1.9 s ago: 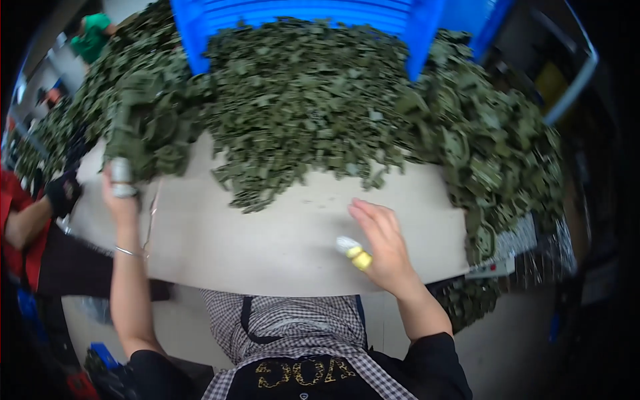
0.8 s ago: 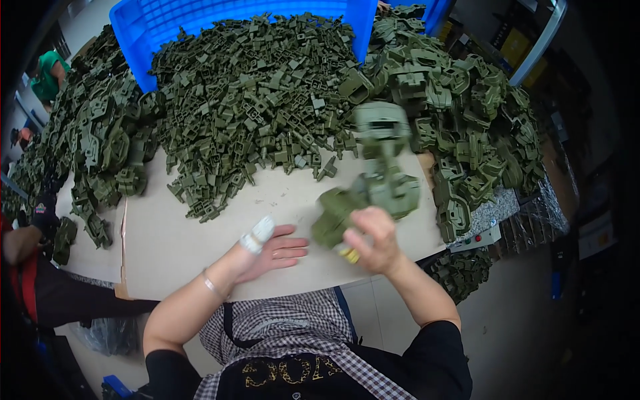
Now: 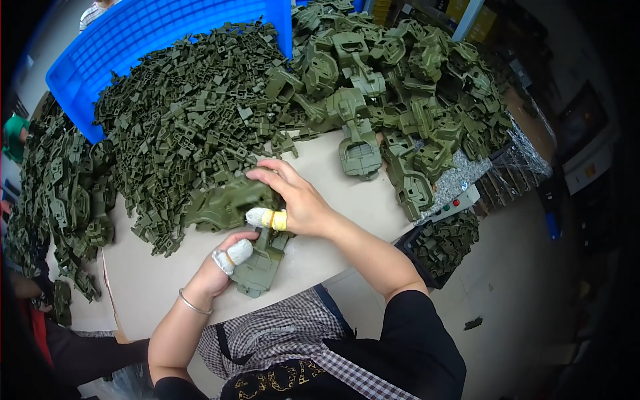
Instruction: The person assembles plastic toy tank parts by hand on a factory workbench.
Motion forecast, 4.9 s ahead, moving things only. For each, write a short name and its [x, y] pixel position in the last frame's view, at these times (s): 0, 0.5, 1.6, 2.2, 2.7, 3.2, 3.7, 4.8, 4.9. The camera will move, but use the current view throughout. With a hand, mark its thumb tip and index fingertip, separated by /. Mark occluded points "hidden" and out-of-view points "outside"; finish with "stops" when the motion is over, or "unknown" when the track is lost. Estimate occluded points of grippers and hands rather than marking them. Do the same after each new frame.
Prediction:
green plastic tank half-shell: [235, 203] [228, 156] [235, 291] [185, 310] [214, 322] [233, 337] [264, 345] [191, 285] [181, 278]
green plastic tank half-shell: [264, 255] [265, 236] hidden [206, 262] stops
small green plastic connector: hidden hidden [243, 194] [245, 221] [247, 241] [233, 301] hidden hidden [180, 239]
left hand: [247, 245]/[257, 232] [256, 252]/[255, 224] [208, 298]/[204, 284] [139, 287]/[167, 270] [174, 292]/[212, 273] [242, 337]/[225, 294] [262, 361]/[266, 334] [186, 317]/[207, 296] [168, 307]/[193, 290]
right hand: [256, 221]/[252, 174] [277, 192]/[306, 152] [230, 281]/[221, 242] [274, 191]/[273, 162] [278, 249]/[273, 240] [259, 314]/[251, 303] [264, 334]/[258, 321] [234, 161]/[224, 145] [252, 133]/[238, 120]

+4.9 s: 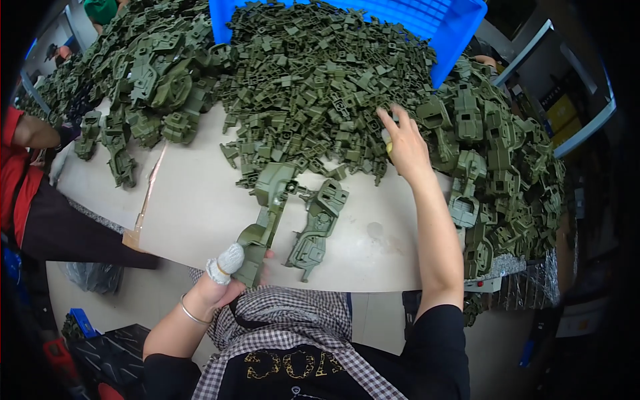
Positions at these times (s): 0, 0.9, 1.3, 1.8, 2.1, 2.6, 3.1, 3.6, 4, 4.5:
green plastic tank half-shell: [263, 224] [338, 264] [340, 271] [315, 243] [241, 251] [225, 242] [254, 250] [256, 255] [285, 275] [297, 269]
green plastic tank half-shell: [317, 228] [317, 228] [317, 228] [317, 228] [316, 223] [364, 232] [297, 247] [283, 256] [310, 273] [324, 267]
small green plastic connector: [298, 190] [370, 294] [374, 301] [341, 278] [251, 206] [221, 194] hidden hidden hidden hidden
small green plastic connector: hidden hidden hidden hidden [275, 278] [263, 260] hidden hidden hidden hidden
left hand: [233, 246]/[264, 241] [298, 310]/[288, 255] [309, 309]/[297, 257] [269, 282]/[271, 236] [238, 261]/[252, 219] [197, 228]/[226, 210] [231, 251]/[262, 212] [254, 254]/[274, 221] [282, 260]/[299, 229] [302, 268]/[304, 235]
right hand: [394, 137]/[390, 119] [316, 290]/[310, 273] [304, 290]/[303, 263] [288, 273]/[283, 256] [291, 282]/[294, 254] [354, 262]/[378, 233] [295, 292]/[331, 234] [293, 306]/[318, 238] [293, 286]/[324, 213] [316, 281]/[337, 215]

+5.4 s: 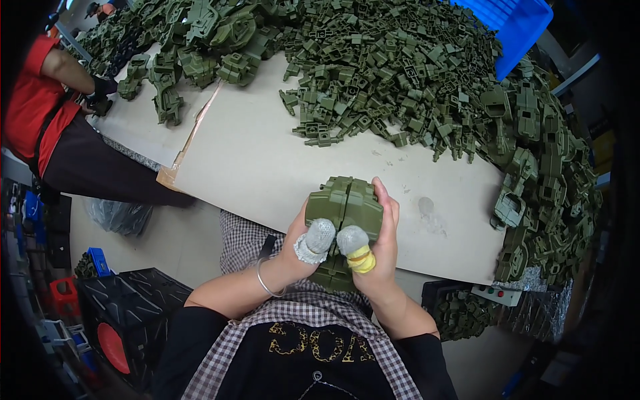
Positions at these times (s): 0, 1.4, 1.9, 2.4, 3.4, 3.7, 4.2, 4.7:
green plastic tank half-shell: [327, 230] [325, 229] [311, 192] [354, 200] [356, 190] [370, 194] [374, 189] [230, 54]
green plastic tank half-shell: [356, 232] [348, 229] [320, 187] [369, 194] [357, 176] [376, 184] [379, 179] [237, 43]
left hand: [341, 230]/[338, 196] [330, 206]/[342, 185] [235, 165]/[255, 119] [353, 204]/[362, 171] [311, 189]/[322, 153] [317, 198]/[327, 160] [321, 198]/[327, 163] [189, 108]/[176, 90]
right hand: [338, 234]/[374, 181] [339, 223]/[368, 168] [362, 233]/[360, 195] [374, 212]/[389, 180] [369, 200]/[384, 162] [346, 195]/[343, 160] [341, 198]/[337, 157] [420, 216]/[442, 181]

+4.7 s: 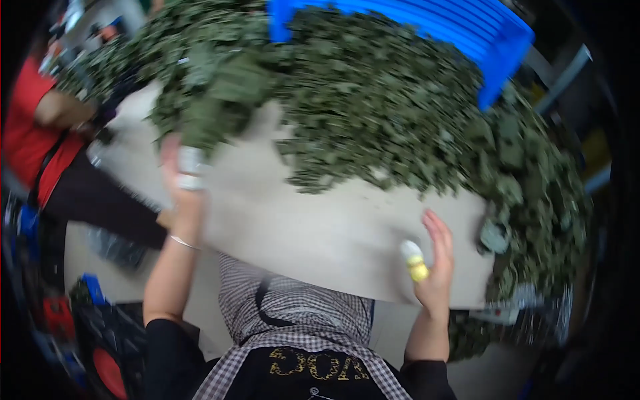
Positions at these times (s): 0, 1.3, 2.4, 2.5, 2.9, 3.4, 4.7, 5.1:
green plastic tank half-shell: hidden [340, 250] [280, 259] [285, 264] [291, 269] [306, 304] [335, 317] [348, 298]
small green plastic connector: hidden hidden [380, 181] [378, 181] [360, 210] [338, 283] hidden hidden
left hand: [185, 157]/[173, 138] [323, 237]/[343, 218] [257, 221]/[292, 226] [265, 224]/[299, 228] [266, 226]/[308, 235] [312, 319]/[312, 258] [331, 335]/[349, 310] [327, 296]/[335, 268]
right hand: [404, 251]/[423, 218] [374, 277]/[404, 220] [408, 197]/[410, 173] [385, 195]/[385, 172] [372, 234]/[375, 216] [340, 298]/[336, 277] [356, 307]/[351, 293] [360, 295]/[364, 284]

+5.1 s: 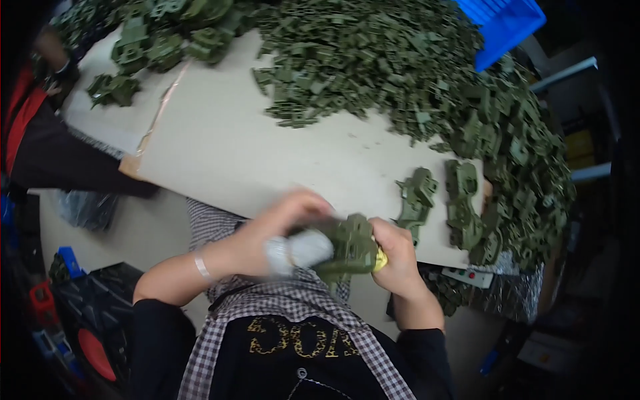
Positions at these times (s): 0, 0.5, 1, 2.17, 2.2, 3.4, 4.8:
green plastic tank half-shell: [340, 250] [337, 255] [332, 248] [279, 165] [283, 167] [355, 199] [277, 183]
green plastic tank half-shell: [414, 205] [414, 205] [414, 205] [414, 205] [414, 205] [414, 205] [432, 204]
small green plastic connector: hidden hidden hidden [332, 205] [318, 214] hidden [312, 221]
right hand: [352, 247]/[356, 234] [365, 255]/[372, 251] [362, 248]/[369, 241] [369, 201]/[364, 192] [350, 216]/[346, 209] [320, 224]/[316, 205] [371, 239]/[402, 214]

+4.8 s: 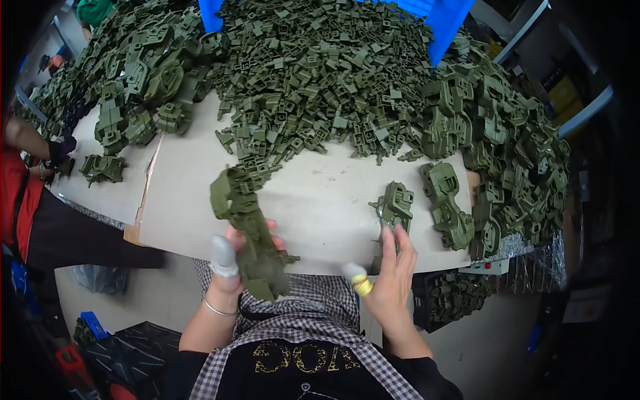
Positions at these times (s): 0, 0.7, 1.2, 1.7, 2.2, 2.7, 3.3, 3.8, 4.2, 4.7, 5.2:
green plastic tank half-shell: [250, 232] [261, 231] [258, 241] [283, 255] [285, 257] [240, 234] [294, 243] [299, 245] [312, 222] [318, 218] [321, 218]
green plastic tank half-shell: [393, 220] [327, 228] [279, 243] [292, 260] [297, 255] [243, 223] [295, 233] [302, 231] [306, 210] [310, 206] [307, 204]
small green plastic connector: [265, 172] [273, 182] hidden hidden hidden hidden hidden hidden hidden hidden hidden
small green plastic connector: [288, 259] [303, 256] hidden hidden hidden hidden hidden hidden hidden hidden hidden
left hand: [215, 235]/[259, 215] [227, 222]/[265, 197] [236, 234]/[266, 202] [272, 232]/[290, 207] [281, 239]/[291, 216] [192, 223]/[233, 186] [299, 233]/[307, 211] [302, 244]/[307, 216] [262, 230]/[276, 189] [268, 236]/[266, 197] [271, 244]/[269, 207]
right hand: [353, 263]/[377, 234] [328, 280]/[367, 220] [289, 289]/[315, 232] [299, 263]/[335, 189] [298, 240]/[305, 192] [314, 251]/[318, 198] [332, 248]/[328, 206] [335, 253]/[327, 211] [351, 223]/[344, 187] [287, 231]/[278, 211] [290, 238]/[278, 199]

